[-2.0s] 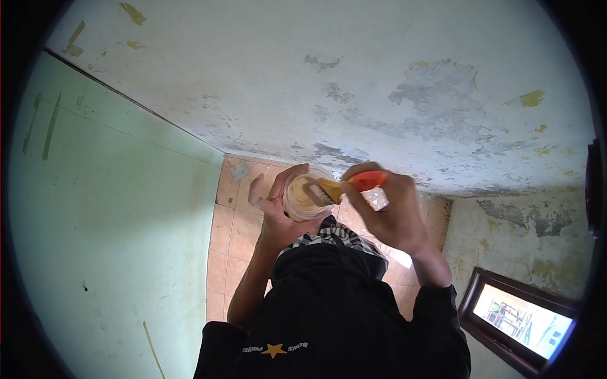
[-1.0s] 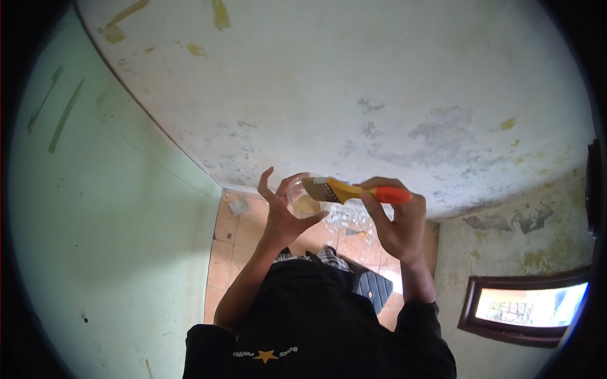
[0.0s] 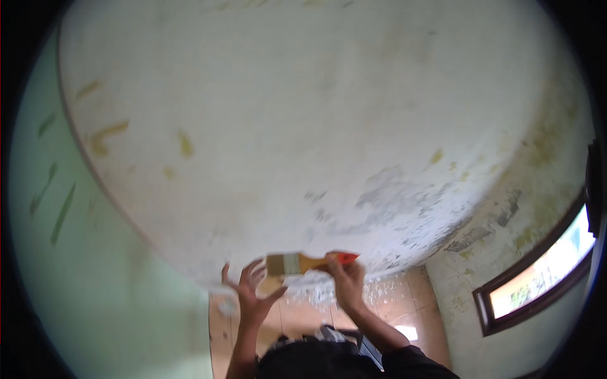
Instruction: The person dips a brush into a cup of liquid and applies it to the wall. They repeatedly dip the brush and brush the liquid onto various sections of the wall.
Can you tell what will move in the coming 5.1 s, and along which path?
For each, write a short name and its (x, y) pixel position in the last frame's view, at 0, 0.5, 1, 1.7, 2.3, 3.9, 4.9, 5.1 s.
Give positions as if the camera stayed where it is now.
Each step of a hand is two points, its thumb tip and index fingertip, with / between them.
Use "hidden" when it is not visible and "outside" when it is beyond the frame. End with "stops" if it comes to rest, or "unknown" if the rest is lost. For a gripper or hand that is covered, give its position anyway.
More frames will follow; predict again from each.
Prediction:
yellow paintbrush with red handle tip: (307, 262) (426, 182) (488, 32) (461, 124) hidden hidden hidden hidden
clear plastic cup: (268, 279) (299, 257) (303, 275) (311, 270) (292, 288) (351, 272) (330, 287) (325, 290)
left hand: (287, 288)/(235, 259) (303, 261)/(251, 233) (303, 277)/(270, 256) (316, 275)/(277, 251) (302, 288)/(254, 274) (356, 270)/(319, 266) unknown
right hand: (330, 258)/(326, 255) (443, 195)/(439, 192) (493, 45)/(494, 39) (467, 134)/(467, 125) (503, 9)/(501, 5) (499, 58)/(500, 53) unknown

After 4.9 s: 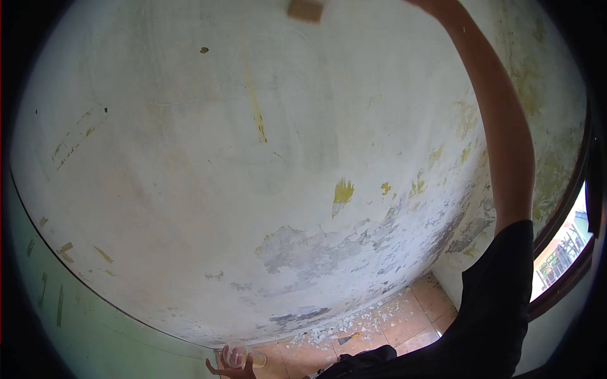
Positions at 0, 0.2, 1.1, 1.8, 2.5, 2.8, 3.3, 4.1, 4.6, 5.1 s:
yellow paintbrush with red handle tip: hidden hidden (367, 50) (373, 92) (394, 32) (408, 143) (400, 241) (421, 331) (367, 331) (408, 284)
clear plastic cup: (245, 358) (243, 360) (243, 362) (248, 360) (260, 353) (261, 358) (250, 362) (311, 359) (350, 339) (402, 295)

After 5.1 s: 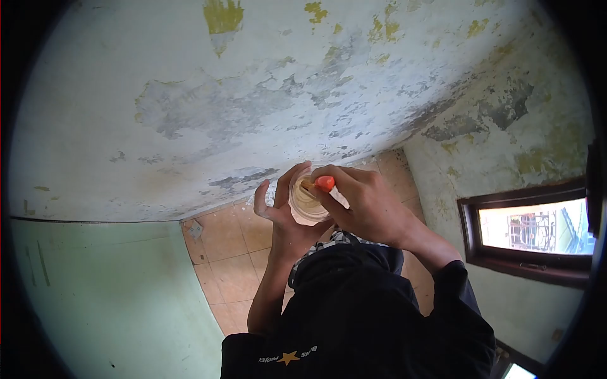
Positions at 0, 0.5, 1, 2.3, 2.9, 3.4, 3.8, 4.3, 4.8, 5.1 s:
yellow paintbrush with red handle tip: (317, 185) (402, 131) (425, 150) hidden hidden hidden hidden hidden hidden hidden
clear plastic cup: (310, 198) (344, 164) (324, 183) (225, 239) (222, 239) (225, 244) (227, 236) (230, 245) (242, 234) (248, 238)
left hand: (341, 211)/(274, 178) (366, 173)/(290, 145) (348, 195)/(274, 151) (228, 240)/(186, 230) (229, 236)/(183, 233) (223, 240)/(189, 235) (227, 237)/(190, 228) (231, 245)/(189, 244) (235, 232)/(201, 225) (232, 234)/(204, 235)
right hand: (319, 192)/(318, 182) (425, 129)/(421, 120) (466, 167)/(469, 149) unknown

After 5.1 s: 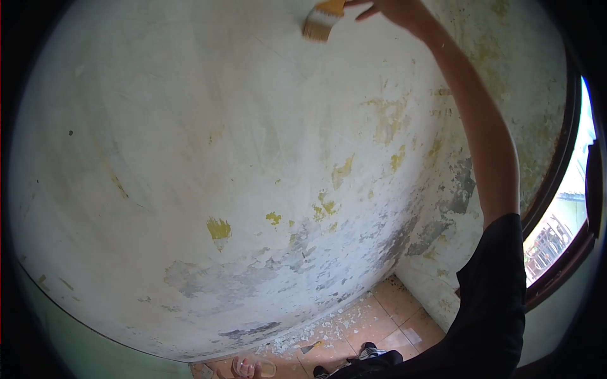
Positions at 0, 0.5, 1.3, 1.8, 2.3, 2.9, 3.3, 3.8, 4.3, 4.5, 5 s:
yellow paintbrush with red handle tip: (331, 8) (349, 112) (363, 170) (372, 219) (271, 341) (249, 356) (248, 343) (263, 338) (285, 326) (291, 317) (310, 306)
clear plastic cup: (255, 368) (255, 366) (247, 363) (242, 359) (258, 353) (249, 362) (252, 352) (263, 343) (255, 343) (258, 340) (260, 337)
left hand: (242, 364)/(219, 365) (261, 366)/(222, 361) unknown
right hand: outside (356, 138)/(353, 133) unknown

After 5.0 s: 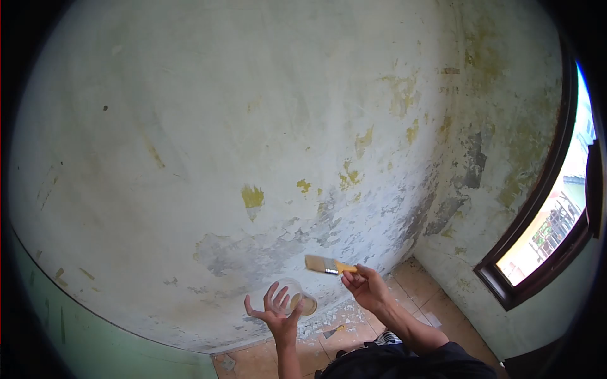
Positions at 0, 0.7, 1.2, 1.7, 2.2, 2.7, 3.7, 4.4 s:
yellow paintbrush with red handle tip: (341, 267) (394, 15) (408, 87) (417, 19) (424, 96) (425, 136) (417, 215) (414, 238)
clear plastic cup: (295, 299) (292, 332) (353, 304) (365, 325) (363, 316) (377, 301) (403, 268) (406, 264)
left hand: (302, 302)/(248, 294) (295, 334)/(254, 334) (361, 300)/(318, 314) (371, 320)/(335, 342) (371, 312)/(333, 331) unknown
right hand: (359, 265)/(356, 266) (399, 31)/(396, 21) (416, 93)/(410, 87) (413, 17)/(411, 9) (429, 101)/(425, 96) unknown

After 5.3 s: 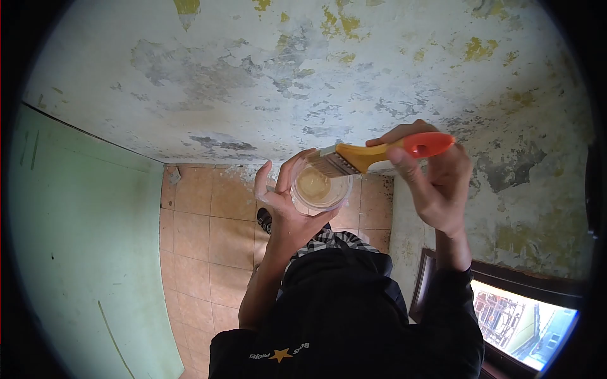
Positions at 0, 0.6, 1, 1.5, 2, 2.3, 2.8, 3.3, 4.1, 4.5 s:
yellow paintbrush with red handle tip: (365, 155) (347, 184) (386, 157) hidden hidden hidden hidden hidden (551, 92) hidden
clear plastic cup: (320, 185) (337, 184) (345, 172) (342, 158) (296, 192) (257, 206) (267, 200) (277, 205) (261, 210) (275, 215)
left hand: (342, 199)/(276, 161) (360, 200)/(301, 163) (364, 185)/(299, 135) (361, 164)/(289, 112) (312, 198)/(256, 159) (279, 210)/(220, 180) (272, 206)/(218, 178) (293, 210)/(225, 183) (273, 217)/(231, 191) (291, 224)/(225, 205)
right hand: (385, 156)/(388, 148) (354, 194)/(354, 180) (405, 150)/(403, 144) unknown

